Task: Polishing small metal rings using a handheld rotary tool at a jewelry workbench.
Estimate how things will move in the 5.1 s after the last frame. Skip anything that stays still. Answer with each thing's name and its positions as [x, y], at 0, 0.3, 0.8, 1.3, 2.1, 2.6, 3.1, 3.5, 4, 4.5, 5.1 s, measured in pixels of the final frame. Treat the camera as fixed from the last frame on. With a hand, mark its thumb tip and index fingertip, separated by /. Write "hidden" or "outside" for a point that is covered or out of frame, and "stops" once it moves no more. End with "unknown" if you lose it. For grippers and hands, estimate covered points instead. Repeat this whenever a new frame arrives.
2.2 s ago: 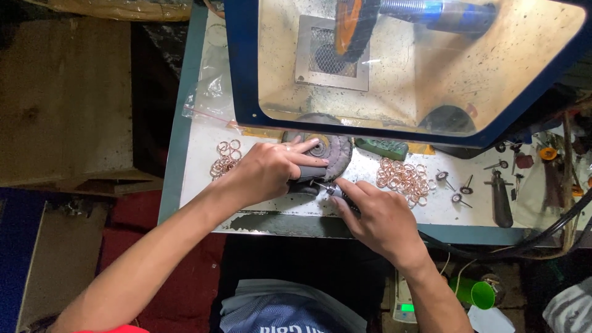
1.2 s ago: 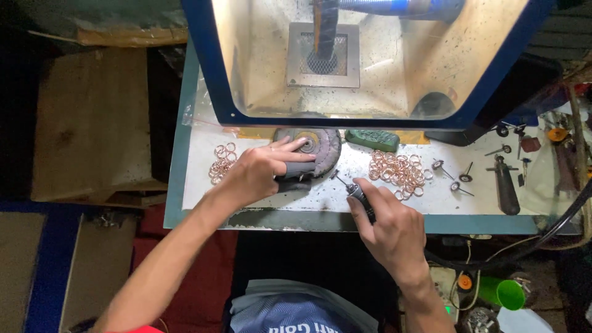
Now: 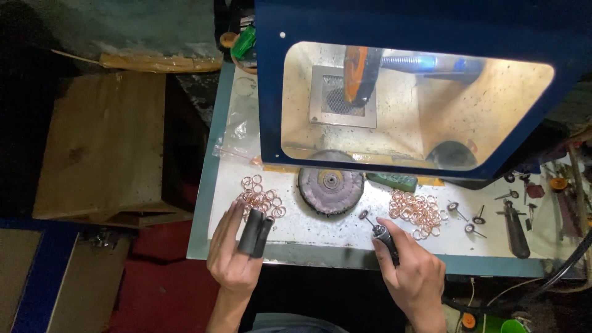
handheld rotary tool: [385, 239] [386, 241] [375, 276] [379, 277] [422, 249] [418, 239] [430, 240] [428, 237] [433, 238] [431, 239] [354, 203]
left hand: [266, 227]/[253, 218] [272, 235]/[259, 240] [319, 267]/[344, 267] [337, 282]/[357, 292] [331, 276]/[330, 254] [320, 259]/[317, 243] [319, 260]/[317, 239] [318, 260]/[315, 241] [316, 259]/[313, 238] [325, 259]/[316, 232] [334, 221]/[331, 201]
right hand: [376, 242]/[381, 220] [369, 244]/[381, 221] [354, 289]/[353, 250] [358, 287]/[363, 264] [401, 242]/[417, 228] [406, 242]/[419, 221] [421, 240]/[430, 227] [418, 243]/[428, 222] [421, 237]/[432, 226] [411, 236]/[418, 227] [334, 215]/[343, 214]

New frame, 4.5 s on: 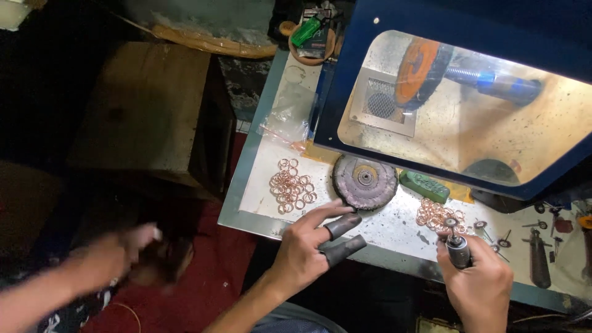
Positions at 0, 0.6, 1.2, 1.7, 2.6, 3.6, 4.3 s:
handheld rotary tool: [458, 251] [389, 201] [392, 198] [394, 198] [444, 232] [454, 216] [401, 231]
left hand: [357, 247]/[351, 220] [367, 214]/[366, 195] [368, 202]/[364, 197] [353, 197]/[365, 198] [344, 201]/[356, 212] [370, 214]/[360, 205] [351, 202]/[359, 205]
right hand: [438, 244]/[445, 237] [367, 209]/[376, 210] [370, 207]/[374, 200] [369, 207]/[374, 204] [437, 237]/[449, 232] [452, 213]/[461, 208] [392, 236]/[399, 217]

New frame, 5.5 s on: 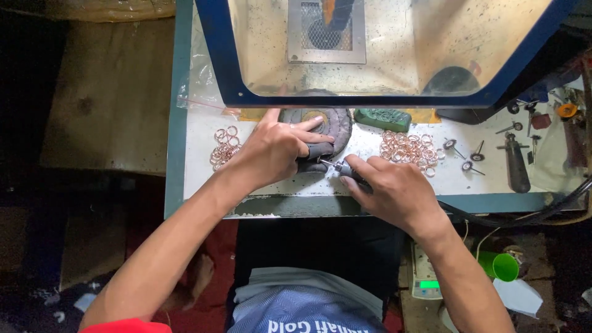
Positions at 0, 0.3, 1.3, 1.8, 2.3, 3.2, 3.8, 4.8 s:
left hand: [297, 154]/[317, 160] [298, 154]/[318, 161] [305, 156]/[318, 163] [310, 159]/[317, 164] [309, 158]/[315, 164] [281, 151]/[290, 179] [285, 152]/[291, 178] [282, 152]/[284, 178]

